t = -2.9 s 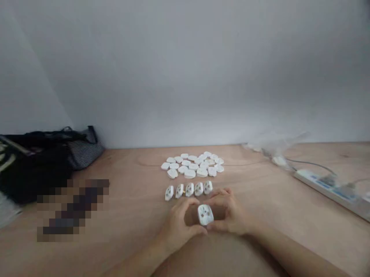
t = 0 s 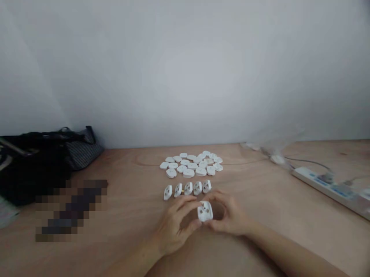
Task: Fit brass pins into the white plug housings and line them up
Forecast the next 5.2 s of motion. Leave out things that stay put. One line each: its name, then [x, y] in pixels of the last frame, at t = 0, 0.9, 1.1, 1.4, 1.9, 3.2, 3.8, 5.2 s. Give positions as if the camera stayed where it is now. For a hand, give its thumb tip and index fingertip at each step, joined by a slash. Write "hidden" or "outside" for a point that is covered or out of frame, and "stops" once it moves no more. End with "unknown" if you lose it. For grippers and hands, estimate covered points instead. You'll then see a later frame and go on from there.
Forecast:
white plug housing: [205, 211] [215, 184] stops
white plug housing: [168, 192] [168, 192] [168, 192] [168, 192] [168, 192] [201, 210] [200, 210] [167, 197]
white plug housing: [178, 190] [178, 190] [178, 190] [178, 190] [178, 190] [178, 190] [178, 190] [179, 198]
left hand: [198, 220]/[202, 206] [199, 238]/[205, 218] [199, 236]/[203, 216] [196, 235]/[202, 212] [197, 236]/[202, 213] [205, 222]/[199, 206] [206, 222]/[199, 204] [184, 208]/[184, 191]
right hand: [208, 224]/[205, 205] [217, 192]/[214, 179] [221, 184]/[220, 179] [215, 235]/[203, 205] [214, 235]/[202, 205] [216, 224]/[206, 200] [212, 240]/[199, 209] [216, 227]/[205, 212]

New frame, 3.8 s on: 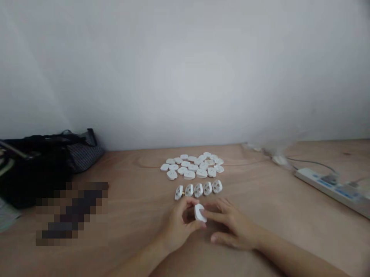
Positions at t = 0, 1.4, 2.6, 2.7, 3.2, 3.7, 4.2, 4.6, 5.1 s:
white plug housing: [200, 213] [166, 200] [166, 200] [166, 200] [166, 200] [166, 200] [166, 202] [167, 199] [167, 199]
white plug housing: [179, 192] [179, 200] [172, 197] [174, 196] [178, 196] stops
left hand: [206, 225]/[199, 207] [184, 211]/[184, 193] [178, 205]/[173, 187] [179, 203]/[177, 186] [176, 199]/[179, 193] [176, 194]/[176, 197] [176, 202]/[177, 203] [180, 207]/[183, 199] [190, 202]/[194, 184]
right hand: [213, 244]/[200, 212] [216, 231]/[206, 215] stops

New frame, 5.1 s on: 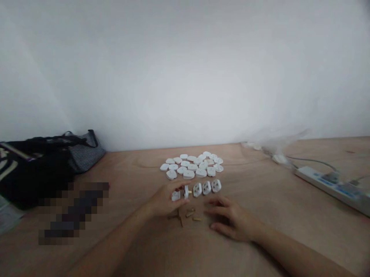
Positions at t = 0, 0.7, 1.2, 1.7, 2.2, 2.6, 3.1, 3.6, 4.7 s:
white plug housing: [187, 192] [208, 216] [201, 207] [188, 191] [186, 192] stops
white plug housing: [197, 189] [197, 189] [197, 189] [197, 189] [198, 189] [205, 208] [212, 213] [198, 188] [195, 193]
left hand: [188, 201]/[192, 184] [213, 228]/[212, 212] [204, 219]/[203, 199] [191, 200]/[191, 186] [201, 200]/[206, 180] [209, 217]/[208, 202] [216, 226]/[217, 210] [197, 196]/[199, 182] [172, 219]/[177, 216]
right hand: [215, 229]/[205, 215] [222, 214]/[209, 207] [221, 214]/[209, 205] [220, 217]/[210, 207] [219, 217]/[210, 210] [220, 212]/[212, 207] [221, 205]/[217, 205] [223, 207]/[217, 206] [208, 196]/[206, 182]

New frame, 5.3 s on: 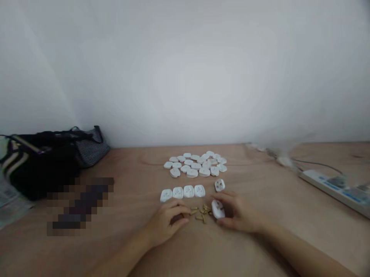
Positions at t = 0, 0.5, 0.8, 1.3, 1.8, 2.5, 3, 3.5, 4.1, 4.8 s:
white plug housing: [220, 185] [220, 185] [220, 185] [220, 185] [220, 185] [220, 185] [221, 185] [224, 201] [221, 208] [224, 188]
white plug housing: [218, 209] [220, 208] [222, 204] [218, 203] [206, 213] [213, 189] stops
left hand: [187, 218]/[192, 215] [187, 219]/[192, 217] [187, 219]/[191, 218] [191, 213]/[194, 210] [195, 212]/[193, 217] [188, 219]/[184, 211] [181, 208]/[182, 194] [182, 207]/[182, 190] [180, 206]/[180, 190] [198, 251]/[206, 216]
right hand: [222, 222]/[211, 198] [223, 220]/[220, 204] [223, 212]/[214, 198] [220, 212]/[218, 202] [210, 224]/[199, 211] [214, 195]/[211, 180] [220, 190]/[219, 178] [223, 212]/[217, 193] [222, 222]/[224, 207] [227, 192]/[230, 188]

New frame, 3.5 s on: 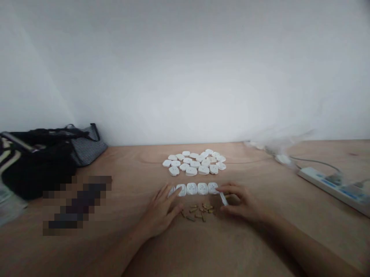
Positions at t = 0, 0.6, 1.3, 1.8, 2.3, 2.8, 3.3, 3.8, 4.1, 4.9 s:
white plug housing: [224, 199] [221, 206] [224, 186] stops
white plug housing: [171, 191] [171, 191] [171, 191] [171, 191] [171, 191] [171, 191] [171, 191] [194, 206] [201, 211] [203, 209]
left hand: [181, 205]/[181, 189] [179, 205]/[179, 188] [198, 249]/[205, 214] [196, 245]/[203, 212] unknown
right hand: [223, 210]/[216, 191] [222, 220]/[223, 205] [227, 190]/[229, 186] [222, 243]/[204, 208] [225, 234]/[211, 202] unknown

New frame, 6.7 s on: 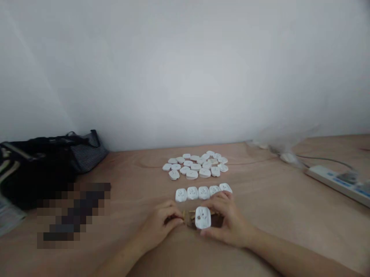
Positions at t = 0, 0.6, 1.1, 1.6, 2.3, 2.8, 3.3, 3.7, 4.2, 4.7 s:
brass pin: [199, 218] [197, 220] [198, 222] [197, 222] [195, 219] [195, 220] [196, 220] [197, 222] [197, 220] [198, 226]
brass pin: [184, 219] [194, 212] [199, 214] [200, 217] [197, 212] [197, 213] [198, 213] [198, 213] [198, 212] [199, 217]
brass pin: hidden hidden hidden hidden hidden [216, 214] [209, 216] [204, 218] [203, 217] [203, 225]
left hand: [182, 219]/[185, 222] [190, 214]/[196, 212] [194, 216]/[198, 213] [199, 216]/[201, 219] [203, 233]/[200, 209] [201, 233]/[199, 210] [204, 232]/[201, 212] [206, 234]/[203, 214] [205, 230]/[201, 213] [206, 244]/[204, 209]
right hand: [202, 237]/[202, 213] [202, 240]/[197, 211] [202, 245]/[198, 214] [201, 246]/[198, 215] [210, 236]/[208, 208] [218, 216]/[216, 216] [214, 216]/[207, 216] [213, 221]/[203, 222] [210, 236]/[201, 210] [205, 237]/[200, 216]

